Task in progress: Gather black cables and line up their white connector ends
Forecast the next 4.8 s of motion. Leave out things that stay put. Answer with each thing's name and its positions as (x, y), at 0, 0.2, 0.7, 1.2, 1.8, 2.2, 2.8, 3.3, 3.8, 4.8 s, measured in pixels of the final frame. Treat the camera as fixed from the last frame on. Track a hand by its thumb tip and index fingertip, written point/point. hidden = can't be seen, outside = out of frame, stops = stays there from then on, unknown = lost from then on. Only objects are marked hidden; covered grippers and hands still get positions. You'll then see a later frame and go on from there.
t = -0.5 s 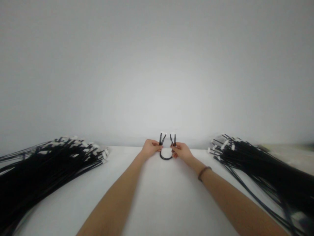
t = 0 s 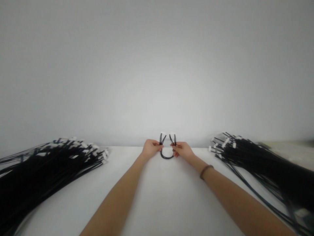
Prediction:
black cable with white connectors: (167, 158) (168, 158) (168, 158) (166, 163) (169, 166) stops
left hand: (164, 146)/(163, 147) (164, 146)/(163, 146) (164, 145)/(162, 146) (158, 141)/(160, 142) (163, 145)/(163, 142) stops

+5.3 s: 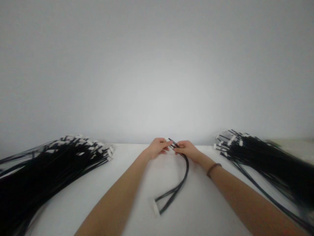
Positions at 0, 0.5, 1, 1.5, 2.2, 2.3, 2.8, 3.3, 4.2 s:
black cable with white connectors: (185, 176) (181, 186) (183, 190) (183, 192) (180, 194) (180, 194) (181, 195) (177, 194) (168, 141)
left hand: (172, 142)/(168, 145) (176, 146)/(171, 144) (176, 148)/(172, 145) (174, 142)/(176, 144) (174, 144)/(176, 144) (174, 143)/(177, 144) (174, 145)/(175, 147) (174, 143)/(175, 145) (147, 125)/(147, 125)
right hand: (174, 150)/(175, 151) (178, 141)/(176, 145) (179, 145)/(181, 148) (177, 147)/(178, 147) (177, 148)/(178, 148) (177, 147)/(178, 147) (176, 150)/(177, 148) (176, 149)/(177, 148) (176, 157)/(174, 159)

